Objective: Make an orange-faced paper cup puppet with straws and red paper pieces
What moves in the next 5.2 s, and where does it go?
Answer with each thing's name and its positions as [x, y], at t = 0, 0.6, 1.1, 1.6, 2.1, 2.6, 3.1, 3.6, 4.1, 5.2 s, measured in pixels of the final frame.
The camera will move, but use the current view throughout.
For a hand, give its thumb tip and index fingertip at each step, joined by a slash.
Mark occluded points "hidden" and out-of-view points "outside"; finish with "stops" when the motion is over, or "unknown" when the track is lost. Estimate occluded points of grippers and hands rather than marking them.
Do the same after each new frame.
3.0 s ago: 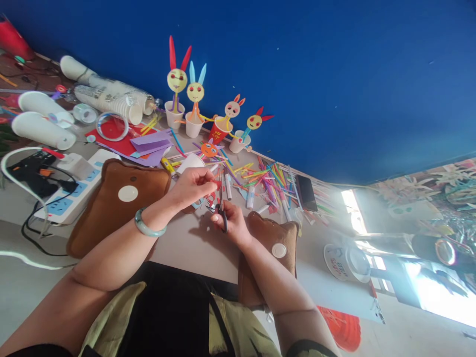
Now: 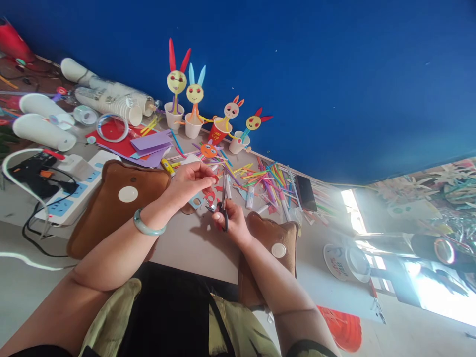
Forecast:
black-handled scissors: [223, 202] [222, 202] [222, 203] [221, 203] [220, 203] [220, 203] [220, 203] [239, 201] [238, 202] [235, 201]
tiny red paper cutout: [217, 178] [219, 180] [219, 183] [219, 185] [218, 185] [218, 186] [218, 184] [190, 151] hidden [189, 195]
left hand: [217, 180]/[212, 178] [219, 181]/[215, 178] [220, 184]/[216, 185] [218, 186]/[216, 187] [218, 187]/[215, 188] [218, 187]/[216, 187] [218, 185]/[215, 186] [189, 151]/[188, 154] [198, 204]/[194, 208] unknown
right hand: [211, 214]/[222, 215] [210, 214]/[221, 216] [209, 214]/[222, 216] [209, 215]/[221, 216] [208, 215]/[219, 216] [209, 215]/[220, 217] [208, 213]/[220, 216] [225, 201]/[230, 207] stops

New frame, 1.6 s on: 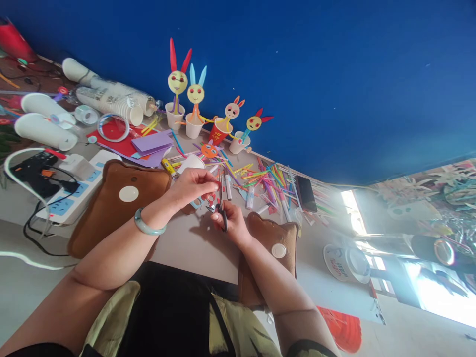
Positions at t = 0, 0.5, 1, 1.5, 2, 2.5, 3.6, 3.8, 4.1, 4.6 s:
black-handled scissors: [222, 203] [221, 203] [221, 203] [221, 203] [240, 202] [238, 202] stops
tiny red paper cutout: [219, 185] [219, 185] [219, 186] [218, 184] [191, 151] hidden [190, 195] [190, 195] [190, 195] hidden
small red paper scrap: hidden hidden hidden hidden [169, 207] hidden hidden hidden hidden [216, 202]
left hand: [218, 186]/[217, 187] [218, 187]/[216, 188] [218, 187]/[216, 187] [218, 185]/[215, 187] [190, 151]/[189, 154] [198, 204]/[195, 207] unknown
right hand: [209, 214]/[221, 216] [209, 215]/[219, 216] [209, 215]/[220, 217] [209, 213]/[220, 216] [226, 201]/[231, 207] [224, 200]/[229, 206] [223, 200]/[228, 206] [223, 199]/[229, 206] [223, 200]/[229, 205] [213, 207]/[225, 204]

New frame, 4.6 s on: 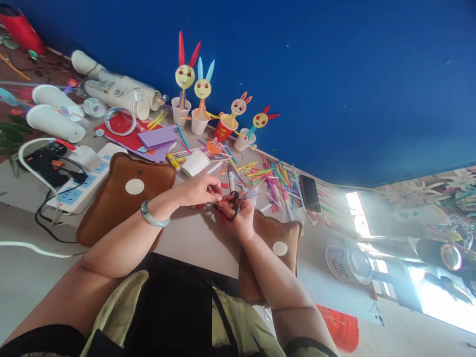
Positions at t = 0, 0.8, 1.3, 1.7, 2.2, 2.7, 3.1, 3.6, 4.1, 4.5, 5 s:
small red paper scrap: [221, 197] [226, 187] stops
left hand: [221, 198]/[218, 198] [226, 194]/[227, 188] [227, 192]/[224, 195] stops
right hand: [217, 202]/[228, 201] [226, 196]/[234, 196] [227, 195]/[236, 195] stops

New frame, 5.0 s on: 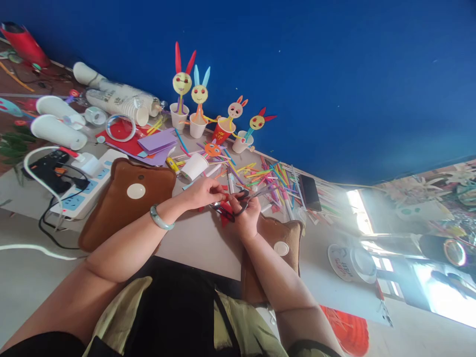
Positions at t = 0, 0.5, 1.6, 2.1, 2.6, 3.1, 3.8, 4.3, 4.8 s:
black-handled scissors: [246, 199] [246, 199] [247, 199] [247, 199] [229, 200] stops
left hand: [227, 198]/[221, 199] [227, 197]/[222, 199] [226, 198]/[222, 199] [228, 190]/[222, 192] [226, 179]/[221, 183] [224, 181]/[220, 183] stops
right hand: [229, 195]/[237, 197] [231, 195]/[237, 197] [231, 195]/[238, 198] [234, 194]/[237, 196] [216, 204]/[224, 209] stops

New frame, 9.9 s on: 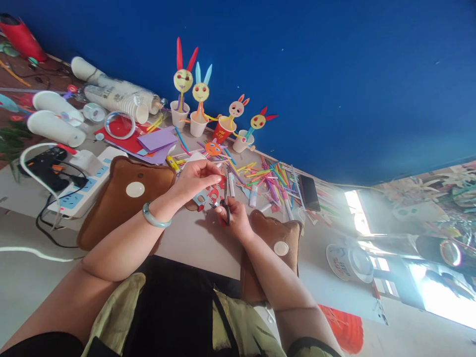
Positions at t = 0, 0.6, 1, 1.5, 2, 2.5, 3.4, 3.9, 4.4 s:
black-handled scissors: [226, 199] [232, 198] [242, 202] [245, 198] [243, 200] [229, 200] [225, 199] stops
small red paper scrap: [222, 182] [221, 177] [223, 185] [227, 192] [228, 192] [223, 182] stops
left hand: [223, 179]/[218, 175] [222, 180]/[218, 174] [225, 197]/[225, 187] [229, 199]/[225, 196] [231, 195]/[227, 195] [224, 182]/[218, 180] stops
right hand: [213, 205]/[226, 212] [218, 199]/[229, 206] [225, 197]/[234, 197] [231, 193]/[238, 196] [227, 196]/[236, 196] [217, 204]/[225, 206] [213, 207]/[226, 212] stops

